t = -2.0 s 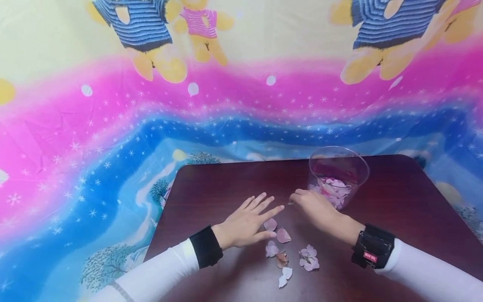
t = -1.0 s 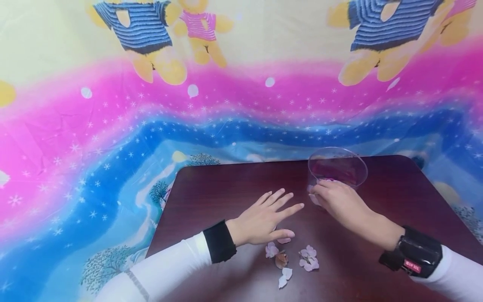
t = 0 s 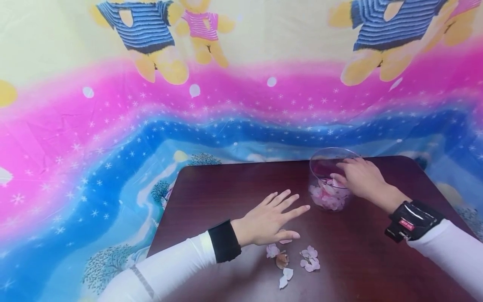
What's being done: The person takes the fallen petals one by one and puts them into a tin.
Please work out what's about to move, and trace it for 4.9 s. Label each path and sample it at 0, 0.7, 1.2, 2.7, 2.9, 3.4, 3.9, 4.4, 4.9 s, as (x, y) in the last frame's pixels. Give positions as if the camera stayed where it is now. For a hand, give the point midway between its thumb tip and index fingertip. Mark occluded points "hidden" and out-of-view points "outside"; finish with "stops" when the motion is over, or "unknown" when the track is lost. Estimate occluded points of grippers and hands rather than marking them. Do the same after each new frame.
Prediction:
small lilac blossom cluster: (272, 251) (272, 251) (272, 251) (275, 251) (276, 252) (276, 252) (274, 233) (273, 212) (275, 211)
right hand: (335, 170) (315, 176) (295, 203) (277, 247) (278, 246) (277, 245) (276, 226) (275, 213) (278, 214)

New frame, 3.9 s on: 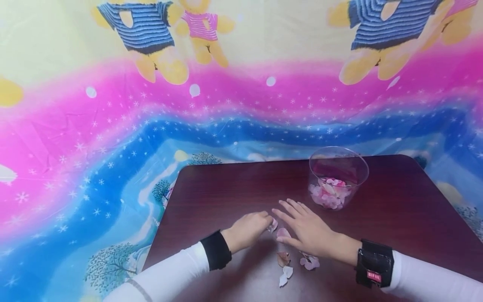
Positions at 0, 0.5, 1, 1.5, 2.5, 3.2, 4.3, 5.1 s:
small lilac blossom cluster: (274, 232) (272, 210) (274, 209) (279, 212) (304, 199) (326, 175) hidden hidden
right hand: (276, 225) (274, 211) (278, 213) (284, 212) (306, 198) (330, 175) (330, 170) (296, 205)

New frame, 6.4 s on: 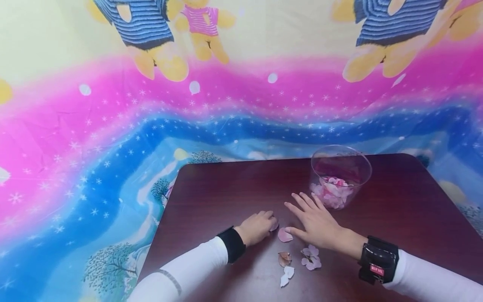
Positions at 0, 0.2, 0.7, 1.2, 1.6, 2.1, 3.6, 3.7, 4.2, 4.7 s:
round pink petal: (274, 225) (274, 225) (274, 228) (273, 229) (271, 206) (276, 206) (297, 195) (304, 190) (333, 166) hidden
left hand: (272, 229) (273, 230) (274, 233) (272, 232) (272, 209) (276, 210) (282, 212) unknown
right hand: (286, 217) (286, 217) (285, 217) (284, 218) (279, 207) (275, 208) (301, 195) (308, 190) (339, 167) (334, 168)

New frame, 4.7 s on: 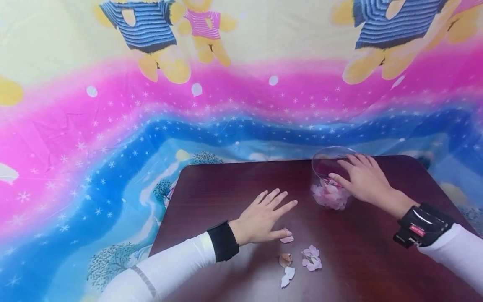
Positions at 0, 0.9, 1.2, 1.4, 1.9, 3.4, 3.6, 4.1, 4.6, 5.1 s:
large lilac blossom cluster: (311, 258) (311, 258) (311, 258) (311, 258) (311, 258) (314, 255) (311, 241) (307, 213) (312, 207) (328, 193)
right hand: (334, 169) (298, 207) (292, 217) (292, 221) (302, 248) (311, 250) (308, 234) (310, 207) (314, 201) (328, 188)

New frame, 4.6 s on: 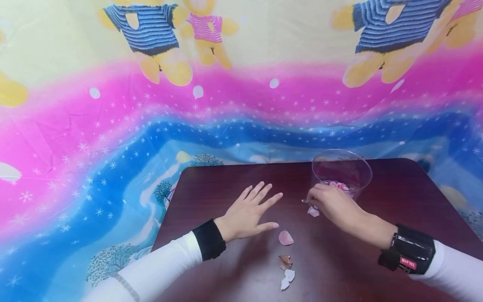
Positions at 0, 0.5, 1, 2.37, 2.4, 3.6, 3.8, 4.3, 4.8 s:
large lilac blossom cluster: (312, 209) (328, 195) (337, 192) hidden hidden hidden hidden hidden hidden
left hand: (281, 210) (300, 217) unknown
right hand: (314, 203) (329, 190) (339, 188) (333, 174) (333, 174) (297, 203) (294, 206) (287, 220) (284, 231)

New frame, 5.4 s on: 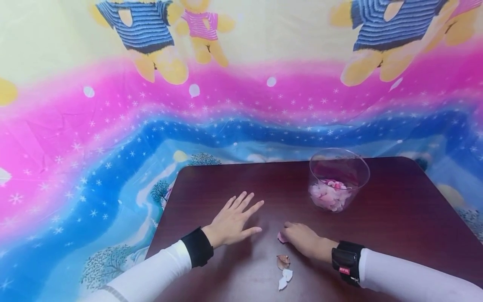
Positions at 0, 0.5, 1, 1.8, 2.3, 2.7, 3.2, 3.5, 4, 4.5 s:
pointed pink petal: (282, 237) (283, 237) (283, 238) (280, 222) (283, 208) (293, 202) (315, 193) (330, 188) hidden hidden
right hand: (285, 240) (284, 240) (285, 239) (283, 225) (286, 212) (296, 206) (319, 196) (330, 188) (342, 178) (321, 180)

